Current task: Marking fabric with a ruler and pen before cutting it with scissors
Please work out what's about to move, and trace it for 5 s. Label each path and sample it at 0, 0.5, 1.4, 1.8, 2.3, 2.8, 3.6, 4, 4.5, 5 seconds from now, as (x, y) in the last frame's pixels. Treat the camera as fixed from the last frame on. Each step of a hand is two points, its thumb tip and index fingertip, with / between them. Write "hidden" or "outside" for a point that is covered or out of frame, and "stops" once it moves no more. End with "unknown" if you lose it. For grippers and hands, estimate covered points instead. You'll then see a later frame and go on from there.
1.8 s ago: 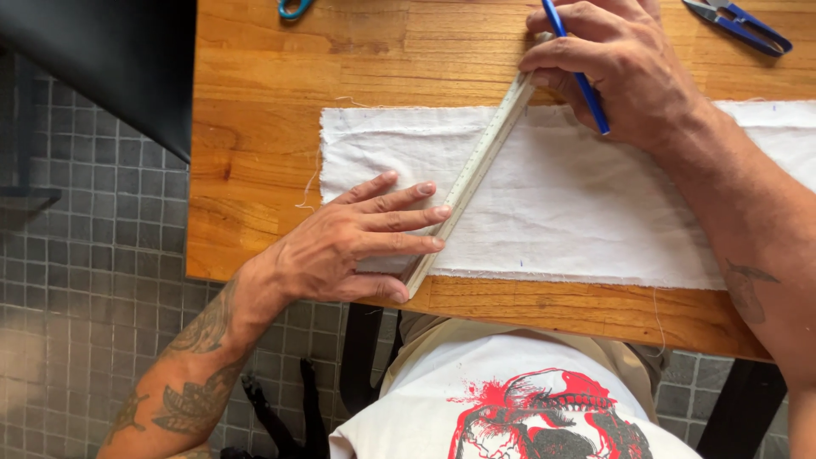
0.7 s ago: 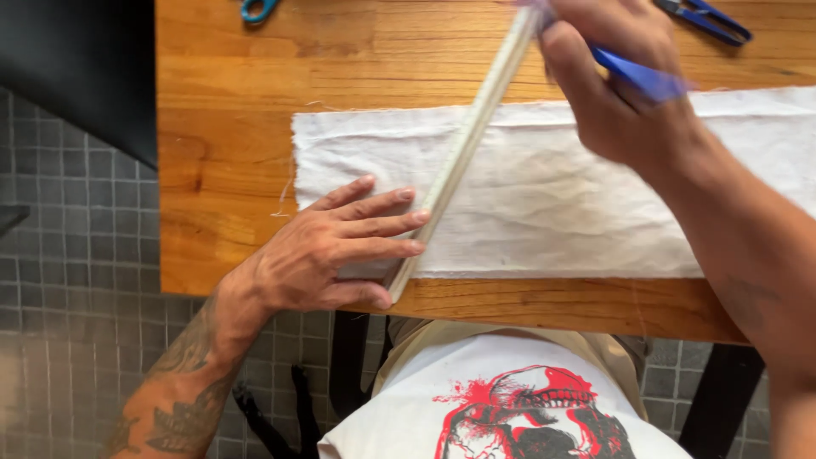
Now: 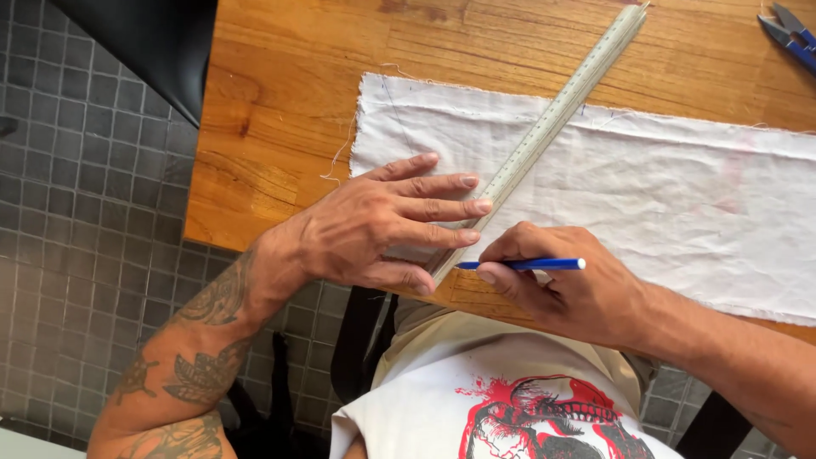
blue pen: (522, 265) (550, 231) (723, 41) (680, 52) (690, 43) (693, 47) (652, 193) (533, 276) (525, 269) (595, 155)
left hand: (434, 289)/(477, 241) (432, 290)/(476, 242) (432, 286)/(470, 241) (435, 286)/(473, 240) (454, 289)/(504, 213) (466, 265)/(545, 153) (459, 271)/(542, 150) stops
right hand: (489, 272)/(489, 264) (516, 238)/(514, 234) (658, 31)/(675, 57) (656, 49)/(654, 29) (636, 49)/(668, 16) (640, 46)/(666, 17) (606, 184)/(571, 174) (507, 278)/(494, 269) (492, 273)/(480, 264) (556, 162)/(556, 162)

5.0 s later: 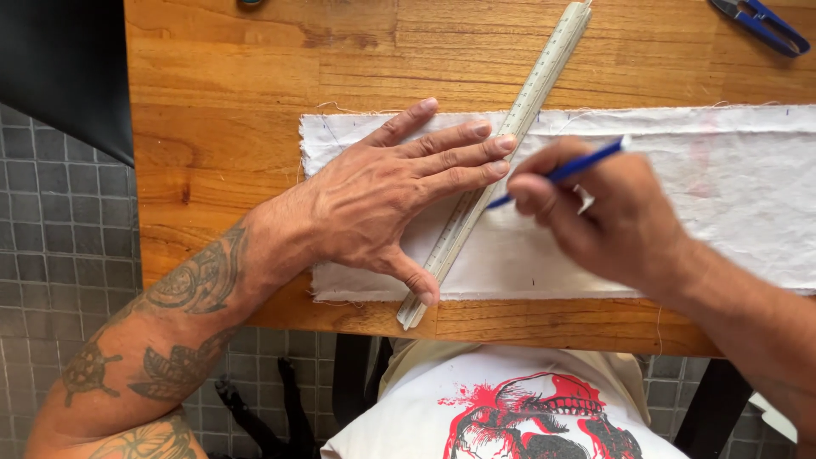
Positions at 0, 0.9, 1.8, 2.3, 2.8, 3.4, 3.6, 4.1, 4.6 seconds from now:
white triangular scale ruler: (497, 163) (491, 175) (657, 3) outside outside (658, 91) (662, 96) (662, 112) (632, 123)
blue pen: (558, 173) (555, 72) outside outside outside outside outside outside (811, 117)
white fabric strip: (570, 205) (570, 205) (570, 205) (591, 206) (567, 217) (542, 197) stops
left hand: (436, 314)/(507, 168) (438, 309)/(503, 169) (455, 235)/(433, 127) (422, 181)/(375, 107) (345, 188)/(318, 143) (500, 212)/(500, 118) (497, 232)/(469, 89) (477, 191)/(455, 75) (484, 139)/(476, 120)
right hand: (520, 187)/(520, 184) (542, 96)/(515, 79) (800, 85)/(801, 86) outside outside (794, 122)/(783, 122) (797, 117)/(784, 117) (801, 110)/(787, 109) (766, 131)/(744, 115)

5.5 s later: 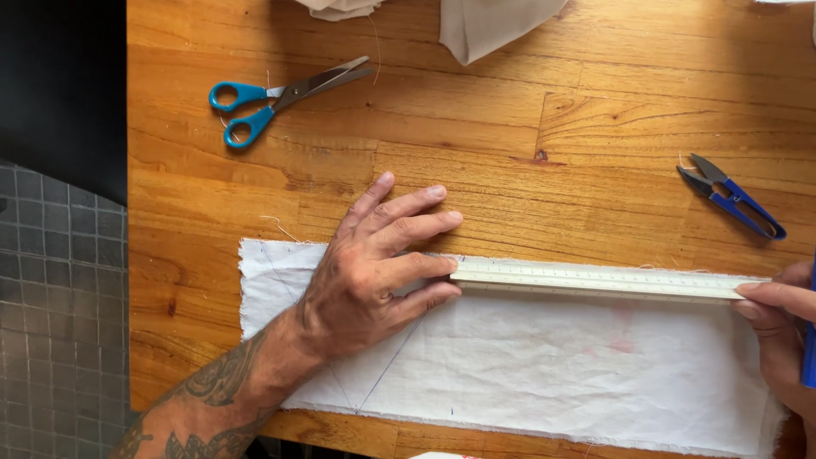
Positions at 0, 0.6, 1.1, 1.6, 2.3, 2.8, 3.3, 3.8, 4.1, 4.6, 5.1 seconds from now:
white triangular scale ruler: (609, 280) (604, 282) (603, 284) (605, 282) (621, 284) (634, 287) (630, 286) (619, 282) stops
blue pen: (811, 325) (807, 295) (807, 299) (807, 302) (805, 304) outside outside (814, 268) (808, 269) outside outside
right hand: (748, 299)/(748, 285) (740, 298)/(739, 283) (733, 304)/(736, 288) (732, 302)/(736, 289) (728, 298)/(733, 292) outside outside outside/(802, 260) outside/(802, 258) (766, 275)/(778, 265) (756, 280)/(753, 279)

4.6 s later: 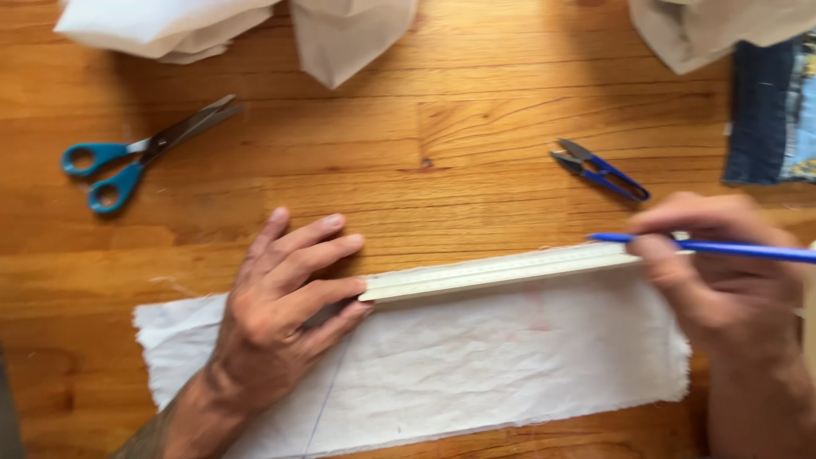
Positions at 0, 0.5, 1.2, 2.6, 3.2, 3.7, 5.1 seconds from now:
white triangular scale ruler: (523, 266) (523, 269) (519, 269) (525, 269) (528, 406) (534, 436) (533, 436)
blue pen: (714, 246) (706, 243) (695, 245) (705, 256) (669, 397) (671, 433) (669, 433)
left hand: (368, 300)/(363, 289) (368, 300)/(366, 288) (368, 300)/(364, 289) (374, 298)/(363, 292) (380, 451)/(372, 441) outside outside
right hand: (640, 235)/(646, 224) (634, 241)/(632, 240) (623, 243)/(626, 243) (662, 223)/(631, 219) (616, 386)/(621, 373) (612, 419)/(618, 415) (606, 419)/(618, 414)

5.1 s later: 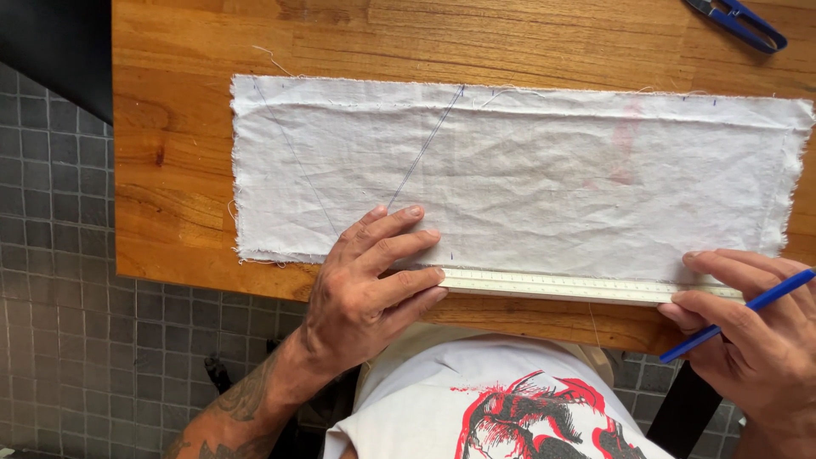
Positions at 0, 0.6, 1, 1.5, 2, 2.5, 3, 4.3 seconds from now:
white triangular scale ruler: (589, 288) (589, 288) (589, 288) (600, 288) (595, 291) (586, 291) (627, 287) (664, 207)
blue pen: (743, 312) (742, 312) (738, 312) (814, 336) (793, 313) (785, 311) outside (668, 361)
left hand: (445, 284)/(438, 280) (445, 286)/(440, 281) (446, 286)/(439, 279) (449, 285)/(447, 277) (451, 287)/(450, 279) (450, 288)/(451, 279) (453, 280)/(459, 275) (653, 209)/(705, 68)
right hand: (668, 300)/(683, 295) (667, 300)/(680, 295) (668, 304)/(677, 303) (763, 313)/(706, 285) (704, 293)/(708, 294) (699, 289)/(704, 289) (796, 306)/(771, 288) (644, 311)/(655, 339)

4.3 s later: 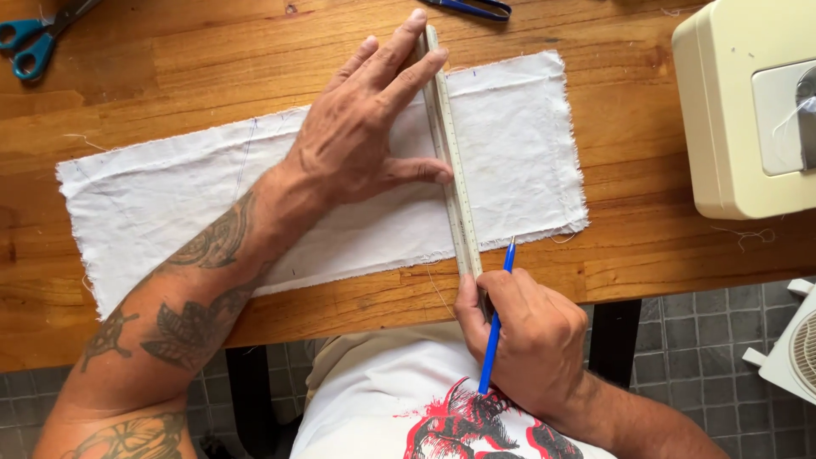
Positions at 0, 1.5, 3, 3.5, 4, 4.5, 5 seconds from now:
blue pen: (497, 317) (517, 344) (498, 104) (499, 102) (499, 102) (523, 166) (554, 300)
left hand: (456, 182)/(443, 51) (468, 223)/(442, 49) stops
right hand: (470, 277)/(482, 301) (479, 303)/(481, 289) (476, 100)/(469, 89) (479, 97)/(468, 89) (477, 95)/(466, 88) (495, 163)/(487, 160) (524, 304)/(511, 282)

